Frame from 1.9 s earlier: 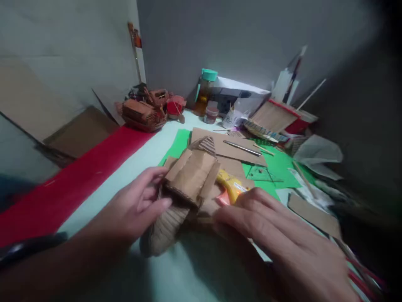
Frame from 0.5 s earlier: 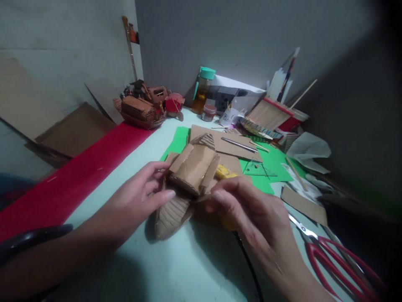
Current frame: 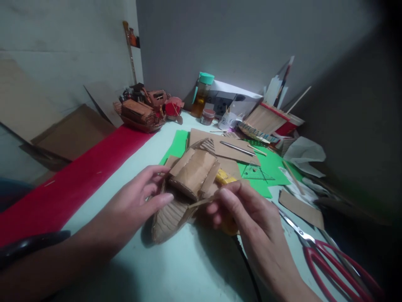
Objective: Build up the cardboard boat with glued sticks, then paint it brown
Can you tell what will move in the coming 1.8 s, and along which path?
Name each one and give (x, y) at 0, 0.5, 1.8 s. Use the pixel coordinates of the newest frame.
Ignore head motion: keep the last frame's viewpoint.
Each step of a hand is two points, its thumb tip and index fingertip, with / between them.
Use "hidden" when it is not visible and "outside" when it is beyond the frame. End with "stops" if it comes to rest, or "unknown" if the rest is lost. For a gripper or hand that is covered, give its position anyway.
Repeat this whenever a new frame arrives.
unpainted cardboard boat: (188, 183) (188, 183) (206, 192)
short wooden stick: (203, 201) (205, 203) (237, 234)
right hand: (217, 187)/(217, 204) (216, 196)/(214, 211) (243, 222)/(242, 234)

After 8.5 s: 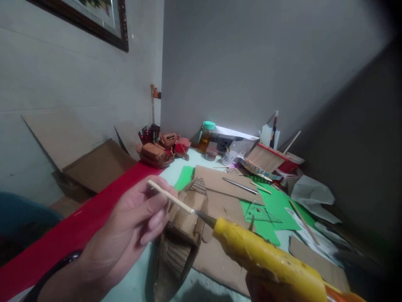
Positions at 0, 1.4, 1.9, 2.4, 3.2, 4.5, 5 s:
short wooden stick: (171, 197) (172, 196) (174, 198) (160, 181) (70, 153) (230, 289) (235, 259)
yellow hot glue gun: hidden hidden hidden (304, 229) (263, 243) hidden (259, 237)
left hand: (176, 194)/(170, 199) (176, 193)/(172, 199) (178, 195)/(168, 200) (165, 181)/(148, 195) (93, 146)/(77, 152) unknown

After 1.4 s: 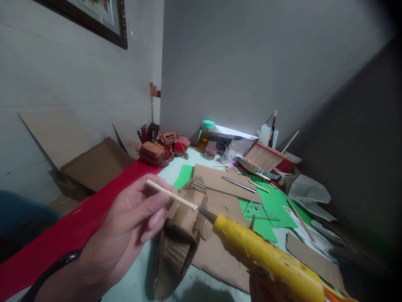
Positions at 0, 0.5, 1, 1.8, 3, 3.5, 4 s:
short wooden stick: (171, 195) (173, 196) (159, 179) (70, 151) (227, 283) (232, 255) (224, 254)
yellow hot glue gun: hidden hidden (300, 226) (261, 240) hidden (256, 234) (256, 234)
left hand: (175, 192)/(171, 197) (177, 194)/(168, 198) (164, 179)/(147, 193) (93, 144)/(76, 150) unknown

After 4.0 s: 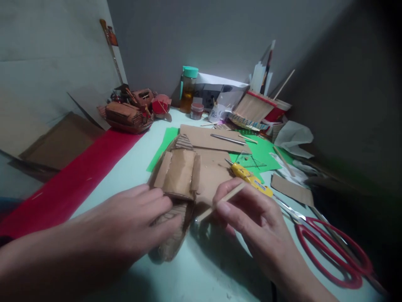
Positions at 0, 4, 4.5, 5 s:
short wooden stick: (219, 203) hidden (208, 221) (205, 215)
right hand: (216, 200)/(218, 211) (215, 240)/(192, 244) (206, 223)/(202, 232) (202, 222)/(193, 222)

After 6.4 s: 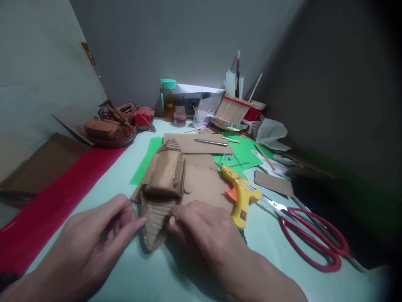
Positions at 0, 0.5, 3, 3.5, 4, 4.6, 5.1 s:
unpainted cardboard boat: (163, 182) (163, 183) (168, 177) (168, 176) stops
short wooden stick: (172, 221) (175, 213) (182, 203) (178, 198) (175, 206) (172, 207) (171, 207)
right hand: (174, 224)/(169, 224) (175, 219)/(169, 223) (186, 206)/(179, 211) (182, 204)/(179, 214) (180, 215)/(175, 215) (201, 196)/(197, 193) (241, 201)/(250, 212)

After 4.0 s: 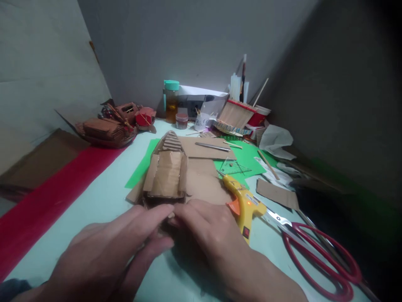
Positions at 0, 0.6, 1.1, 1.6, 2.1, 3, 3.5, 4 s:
short wooden stick: (171, 216) (168, 217) (166, 218) (165, 220) (163, 223) (167, 216) (176, 214) (187, 217)
yellow hot glue gun: (245, 201) (245, 201) (241, 199) (243, 200) (274, 203) (244, 206) (242, 208) (240, 203)
left hand: (157, 243)/(159, 210) (160, 223)/(168, 213) (160, 223)/(170, 218) (160, 225)/(169, 219) (157, 226)/(167, 223) (154, 221)/(164, 216) (159, 222)/(168, 222) (179, 217)/(185, 220)
right hand: (175, 226)/(170, 226) (200, 209)/(195, 204) (243, 215)/(252, 227) (241, 218)/(254, 220) (271, 238)/(288, 239) (235, 223)/(254, 248) (238, 225)/(260, 249) (185, 213)/(180, 218)

